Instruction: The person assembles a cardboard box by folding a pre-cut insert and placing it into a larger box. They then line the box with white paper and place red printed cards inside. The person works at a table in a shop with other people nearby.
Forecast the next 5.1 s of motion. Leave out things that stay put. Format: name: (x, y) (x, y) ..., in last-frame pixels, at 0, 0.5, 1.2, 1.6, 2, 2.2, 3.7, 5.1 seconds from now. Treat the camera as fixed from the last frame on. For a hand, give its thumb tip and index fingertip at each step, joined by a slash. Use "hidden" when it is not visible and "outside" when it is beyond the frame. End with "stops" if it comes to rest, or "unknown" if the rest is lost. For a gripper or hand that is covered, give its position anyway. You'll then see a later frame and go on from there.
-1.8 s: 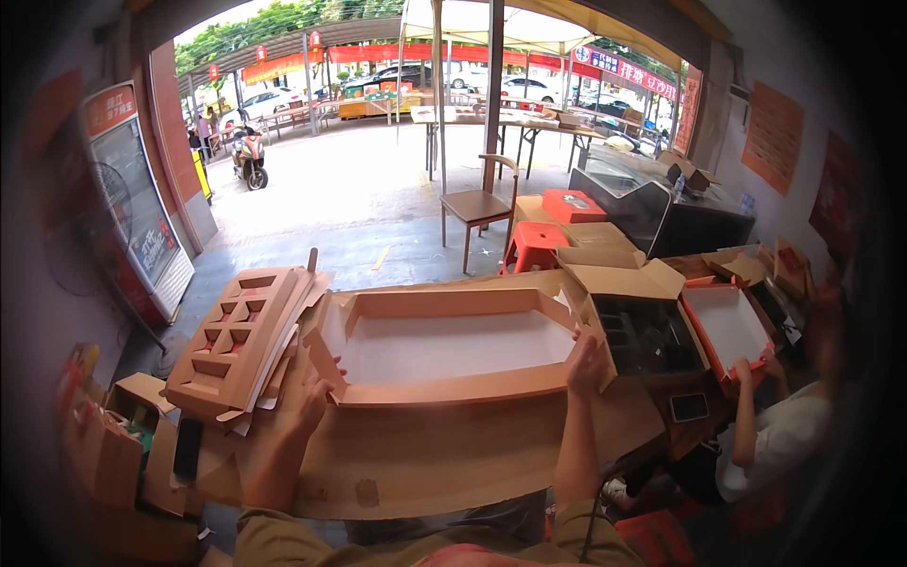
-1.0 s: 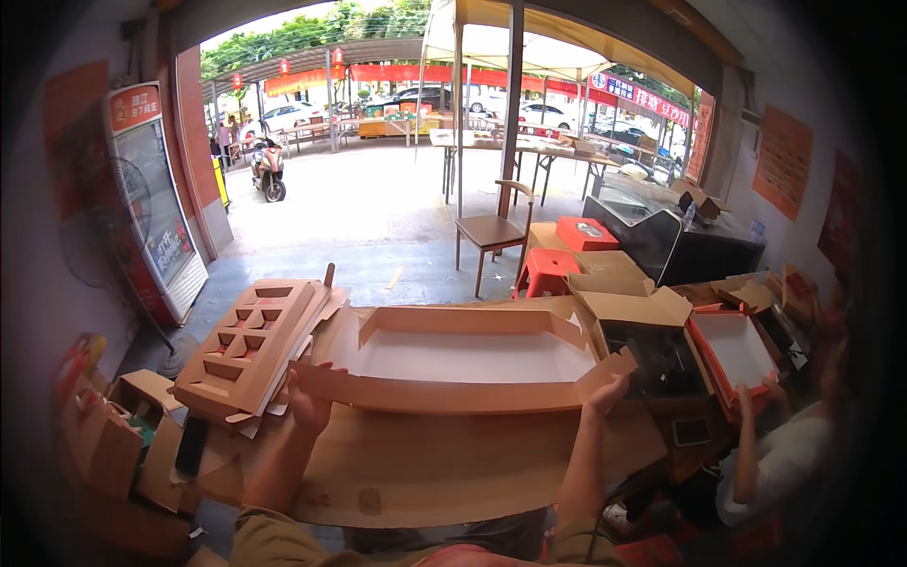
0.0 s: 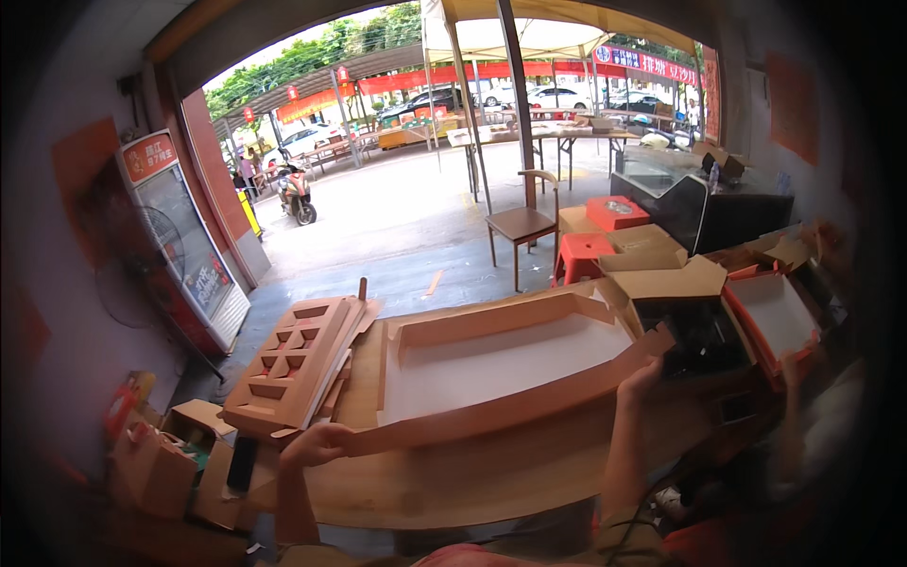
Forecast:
brown cardboard box blank with white inside: (499, 369) (505, 370) (497, 370) (498, 373) (499, 373) (499, 374) (527, 363) (493, 376)
left hand: (346, 451)/(354, 437) (390, 449)/(392, 419) (404, 457)/(402, 432) (404, 458)/(398, 419) (397, 457)/(396, 453) (399, 460)/(397, 460) (393, 412)/(390, 378) (421, 374)/(411, 336)
right hand: (653, 352)/(648, 338) (656, 355)/(650, 340) (671, 353)/(658, 341) (677, 354)/(656, 359) (669, 354)/(658, 341) (667, 357)/(656, 343) (594, 359)/(585, 346) (573, 360)/(569, 332)

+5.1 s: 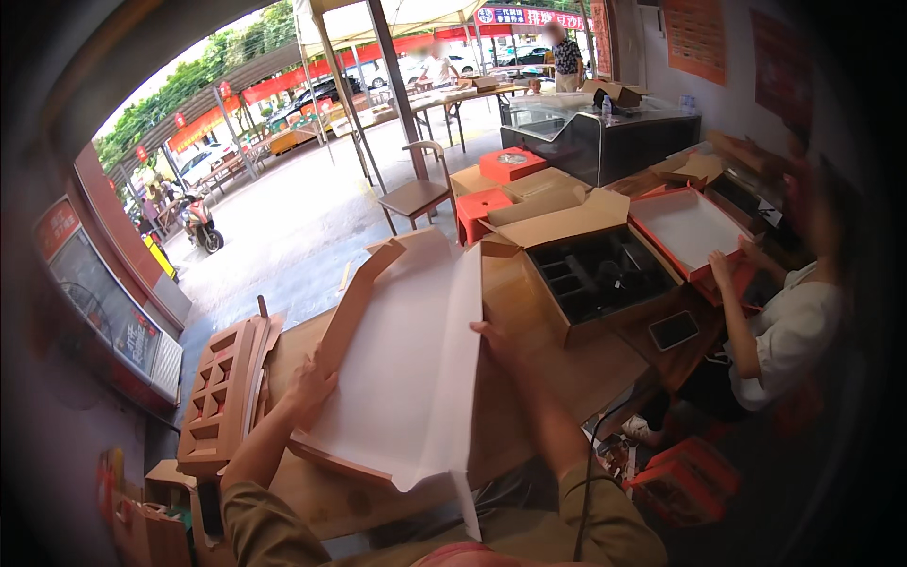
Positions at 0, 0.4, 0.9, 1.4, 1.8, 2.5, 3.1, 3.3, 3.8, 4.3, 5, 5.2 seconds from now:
brown cardboard box blank with white inside: (400, 360) (371, 332) (392, 331) (395, 329) (384, 327) (394, 329) (406, 321) (402, 318) (398, 323) (403, 323) (376, 319) (376, 314)
left hand: (334, 375)/(315, 340) (316, 362)/(291, 343) (346, 372)/(311, 353) (320, 364)/(319, 354) (318, 365)/(332, 355) (313, 368)/(323, 352) (334, 377)/(334, 363) (335, 377)/(332, 361) (325, 373)/(340, 366) (321, 374)/(340, 376) (320, 378)/(327, 368) (323, 378)/(325, 357)
right hand: (473, 326)/(464, 298) (439, 343)/(438, 322) (501, 302)/(466, 306) (514, 313)/(494, 309) (504, 315)/(478, 311) (502, 313)/(470, 312) (527, 303)/(495, 296) (526, 303)/(493, 295) (525, 300)/(491, 292) (533, 302)/(499, 296) (472, 331)/(464, 318) (462, 332)/(480, 314)

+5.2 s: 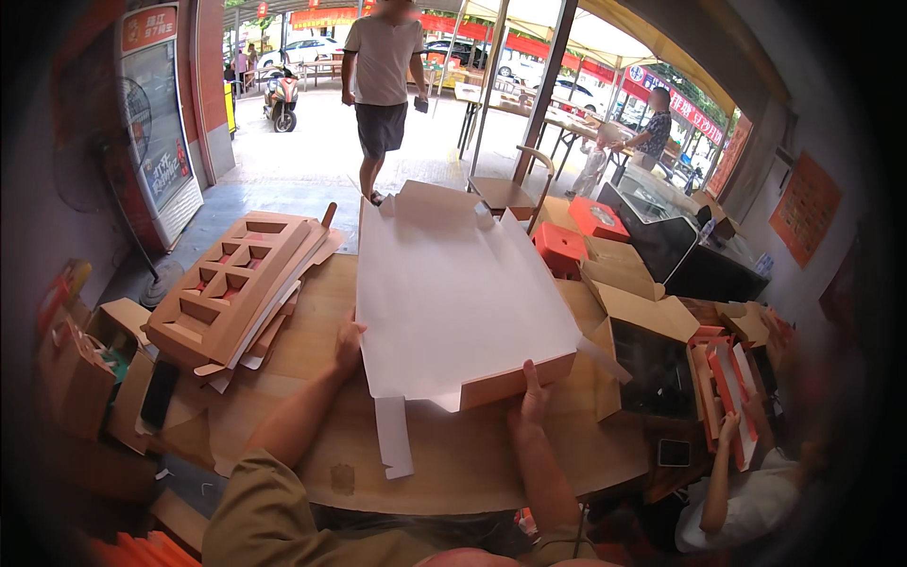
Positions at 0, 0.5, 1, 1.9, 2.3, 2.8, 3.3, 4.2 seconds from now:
brown cardboard box blank with white inside: (456, 298) (464, 305) (468, 301) (461, 304) (464, 302) (448, 277) (434, 320) (451, 314)
left hand: (362, 326)/(373, 305) (364, 335)/(369, 300) (366, 334)/(371, 300) (368, 318)/(377, 303) (375, 312)/(384, 300) (319, 275)/(331, 260) (289, 303)/(299, 294) (306, 285)/(307, 272)
right hand: (531, 364)/(546, 353) (542, 376)/(537, 355) (527, 377)/(531, 372) (544, 388)/(539, 360) (543, 391)/(534, 367) (523, 393)/(524, 369) (470, 408)/(477, 376) (489, 395)/(488, 366)

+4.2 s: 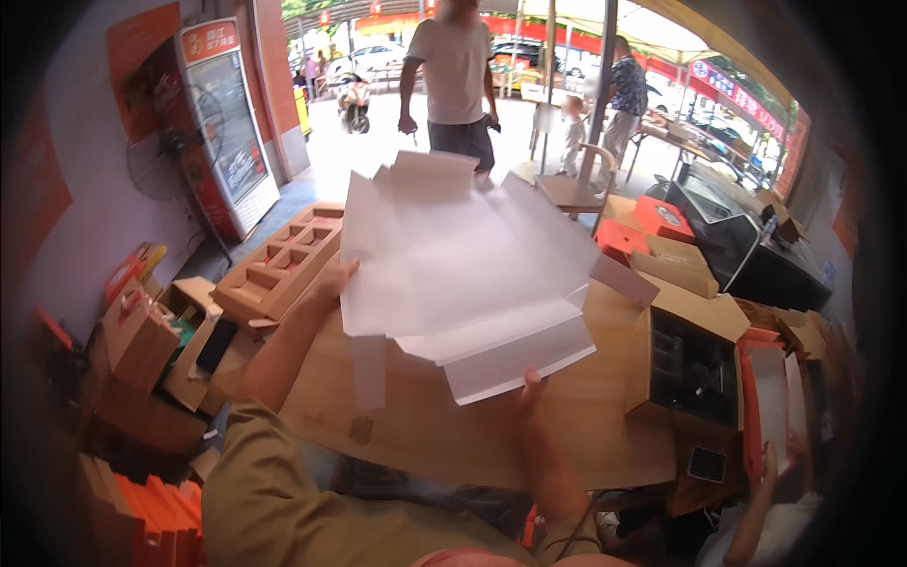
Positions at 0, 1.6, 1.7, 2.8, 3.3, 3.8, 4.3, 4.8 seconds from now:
brown cardboard box blank with white inside: (461, 272) (301, 276) (307, 273) stops
left hand: (356, 259)/(358, 249) (351, 289)/(348, 279) (356, 290)/(352, 282) (493, 354)/(507, 332) (505, 349)/(511, 324) (492, 349)/(497, 327) (509, 355)/(515, 335) (502, 352)/(506, 334)
right hand: (517, 372)/(521, 345) (459, 382)/(472, 338) (460, 380)/(475, 337) (476, 360)/(482, 339) (594, 291)/(600, 261) (506, 383)/(521, 396) (571, 438)/(533, 454) (586, 434)/(546, 449)

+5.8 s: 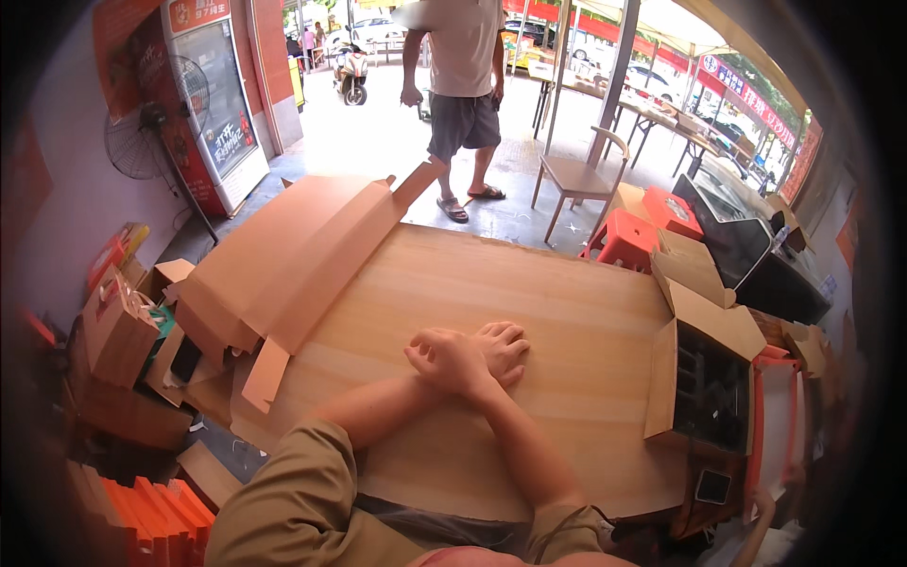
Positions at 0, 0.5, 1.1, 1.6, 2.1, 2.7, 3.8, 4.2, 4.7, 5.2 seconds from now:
brown cardboard box blank with white inside: (291, 262) (291, 262) (291, 262) (291, 262) (291, 262) (291, 262) (270, 259) (263, 265) (267, 258) (281, 250)
left hand: (519, 367)/(527, 342) (514, 365)/(520, 341) (516, 367)/(524, 339) (501, 381)/(506, 357) (248, 379)/(239, 355) (203, 347)/(207, 342) (207, 338)/(198, 334) (205, 337)/(204, 327) (203, 324)/(219, 313) (194, 316)/(219, 298)
right hand: (409, 349)/(415, 348) (402, 350)/(407, 347) (405, 349)/(409, 346) (397, 362)/(395, 352) (418, 336)/(417, 329) (416, 319)/(420, 295) (304, 348)/(275, 317) (306, 334)/(275, 313) (305, 330)/(285, 318) (300, 355)/(274, 299)

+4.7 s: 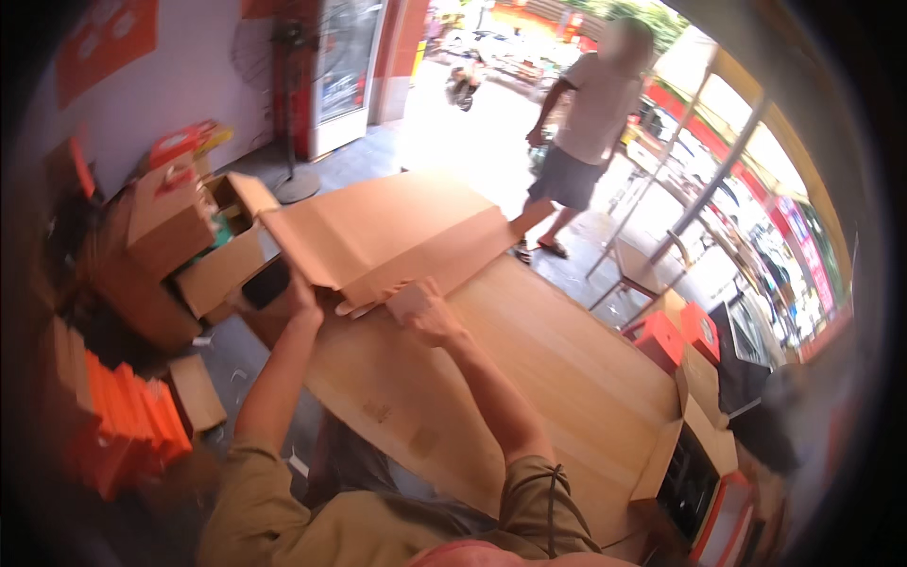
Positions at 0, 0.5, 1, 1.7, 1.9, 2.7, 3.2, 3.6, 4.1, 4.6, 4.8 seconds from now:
left hand: (286, 261)/(303, 257) (282, 250)/(311, 243) (288, 249)/(324, 251) unknown
right hand: (402, 314)/(384, 294) (389, 334)/(382, 274) (406, 214)/(426, 187) (375, 253)/(392, 233) (377, 252)/(395, 232) (377, 265)/(390, 241) (380, 273)/(388, 251) stops

